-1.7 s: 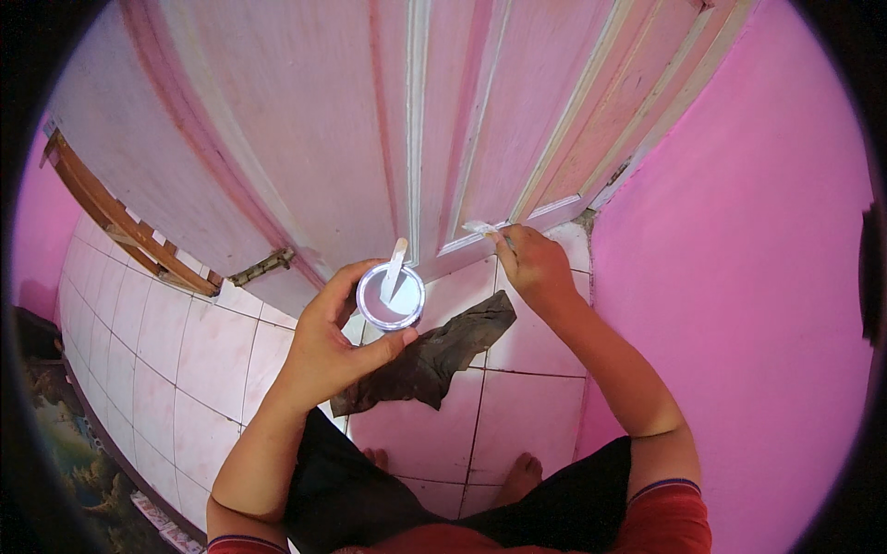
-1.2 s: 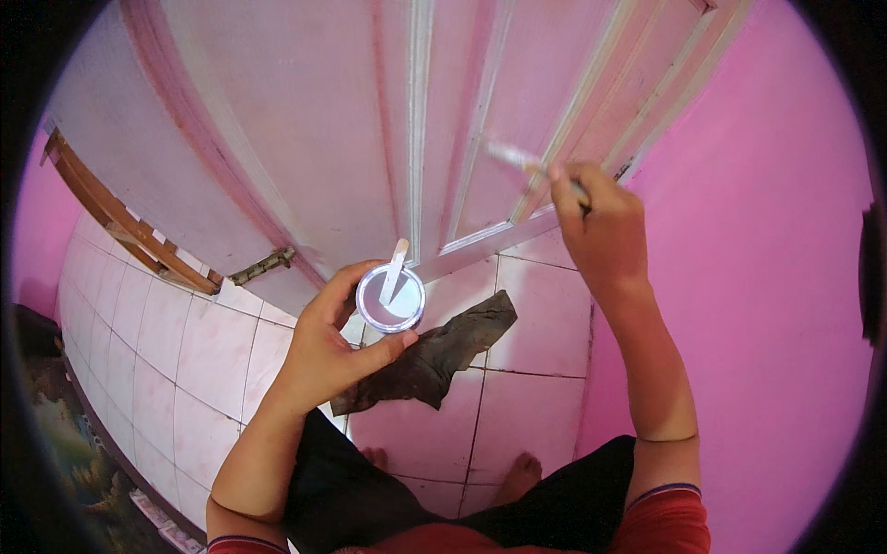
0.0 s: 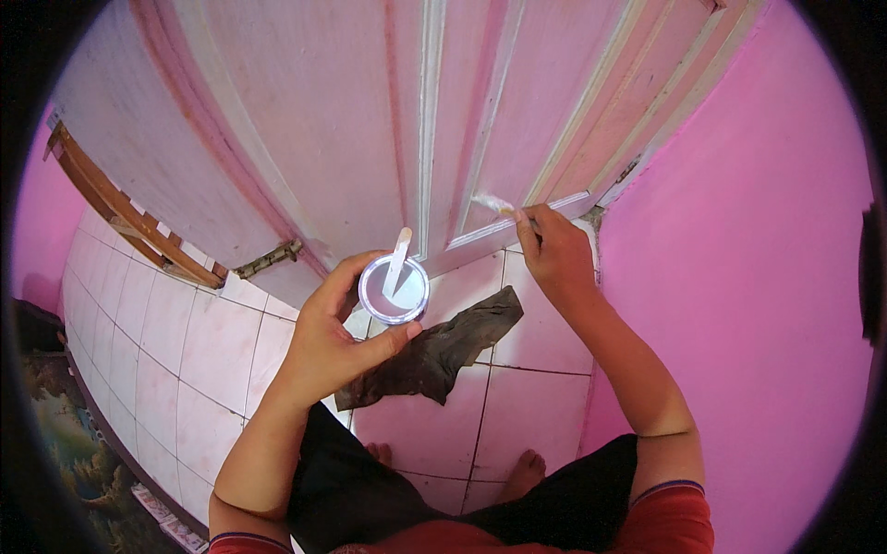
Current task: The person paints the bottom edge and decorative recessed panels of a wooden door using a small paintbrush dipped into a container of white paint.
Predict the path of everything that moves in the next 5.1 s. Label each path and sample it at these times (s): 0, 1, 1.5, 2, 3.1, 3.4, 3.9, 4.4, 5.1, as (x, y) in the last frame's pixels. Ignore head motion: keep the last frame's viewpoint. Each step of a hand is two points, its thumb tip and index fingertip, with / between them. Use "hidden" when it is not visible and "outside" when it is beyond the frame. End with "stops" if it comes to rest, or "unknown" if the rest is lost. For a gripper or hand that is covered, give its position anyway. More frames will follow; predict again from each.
small paint can with stir stick: (394, 291) (392, 290) (392, 289) (393, 289) (386, 291) (399, 290) (393, 301) (445, 252) (518, 244)
small paintbrush: (509, 211) (505, 227) (511, 240) (520, 235) (565, 150) (551, 132) outside (620, 148) (659, 203)
right hand: (521, 216)/(526, 221) (510, 237)/(518, 241) (518, 244)/(524, 241) (525, 237)/(532, 239) (588, 147)/(600, 164) (568, 133)/(576, 135) outside/(686, 2) (644, 169)/(651, 163) (690, 212)/(687, 194)

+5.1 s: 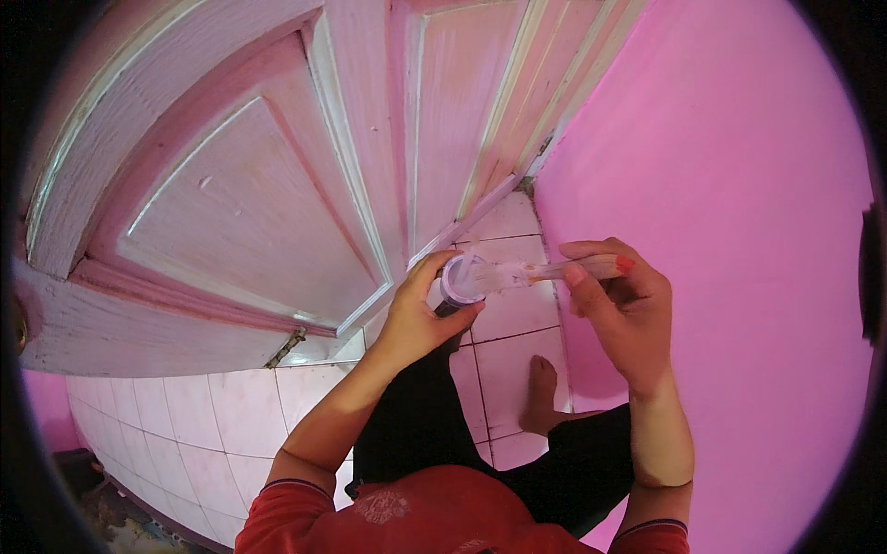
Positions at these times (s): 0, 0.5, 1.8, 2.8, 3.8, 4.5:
small paint can with stir stick: (463, 283) (460, 291) (470, 285) (438, 282) (425, 339) (424, 338)
small paintbrush: (549, 271) (509, 277) (541, 264) (551, 107) (565, 66) (576, 49)
left hand: (478, 307)/(462, 256) (474, 315)/(460, 263) (484, 308)/(472, 256) (458, 303)/(436, 257) (439, 355)/(425, 321) (439, 353)/(425, 323)
right hand: (571, 275)/(571, 255) (519, 277)/(517, 264) (576, 251)/(572, 252) (587, 107)/(586, 115) (606, 79)/(603, 88) (606, 55)/(608, 66)

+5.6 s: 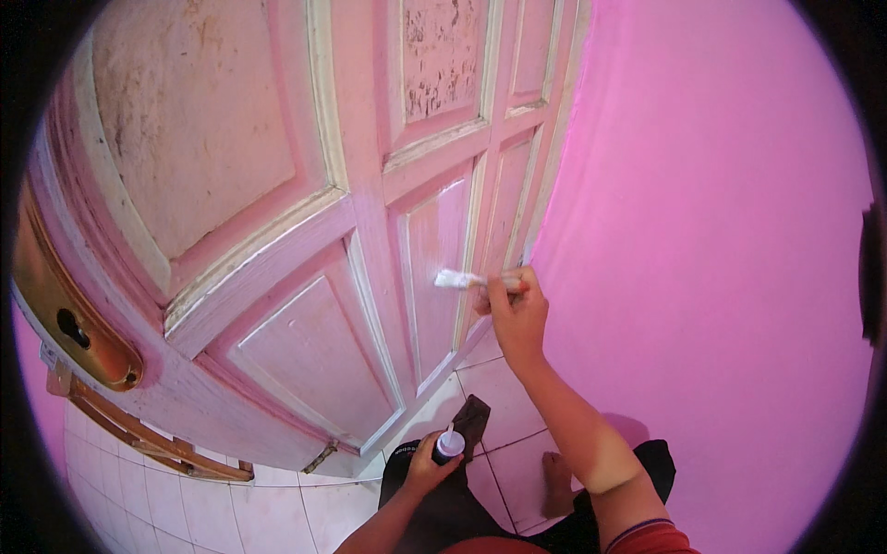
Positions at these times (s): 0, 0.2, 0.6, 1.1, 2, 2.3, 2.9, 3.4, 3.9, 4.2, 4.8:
small paintbrush: (481, 281) (487, 231) (476, 272) (488, 210) (470, 287) (474, 254) (498, 252) (464, 232) (510, 199) (477, 214) (490, 204)
right hand: (494, 279)/(499, 287) (495, 227)/(501, 235) (496, 269)/(501, 275) (507, 210)/(513, 216) (491, 283)/(494, 287) (482, 249)/(488, 256) (515, 256)/(518, 262) (485, 221)/(486, 228) (528, 192)/(531, 201) (494, 208)/(498, 216) (504, 201)/(508, 207)

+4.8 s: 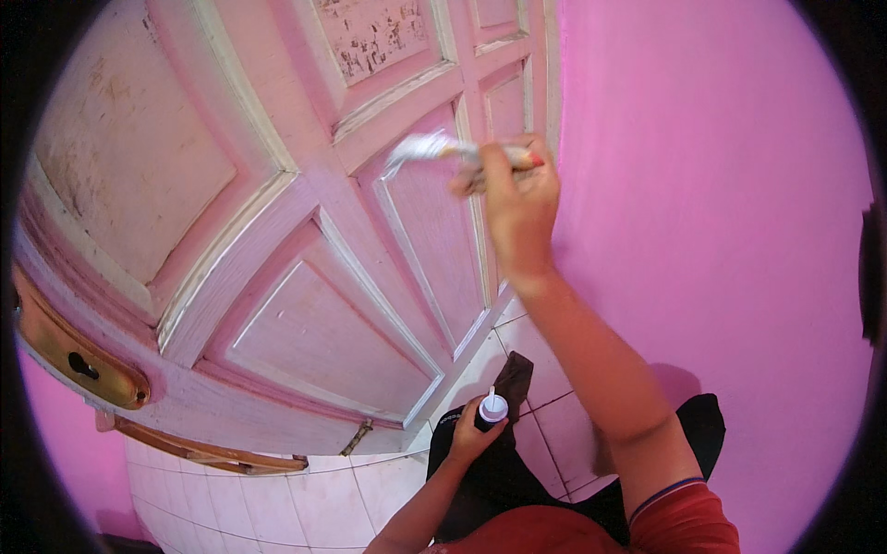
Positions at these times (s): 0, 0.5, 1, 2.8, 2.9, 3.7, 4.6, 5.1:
small paint can with stir stick: (492, 411) (493, 412) (494, 412) (490, 414) (490, 414) (490, 415) (455, 428) (444, 446)
small paintbrush: (466, 152) (441, 185) (458, 201) (501, 168) (498, 187) (468, 217) (533, 272) (490, 326)
left hand: (507, 420)/(490, 397) (509, 421)/(491, 396) (508, 421)/(491, 397) (505, 425)/(486, 399) (507, 425)/(487, 399) (505, 425)/(487, 400) (475, 437)/(449, 409) (466, 456)/(427, 430)
right hand: (480, 146)/(487, 152) (450, 176)/(460, 181) (475, 192)/(483, 199) (525, 171)/(527, 179) (521, 196)/(522, 203) (496, 221)/(498, 225) (546, 273)/(549, 276) (492, 323)/(495, 324)

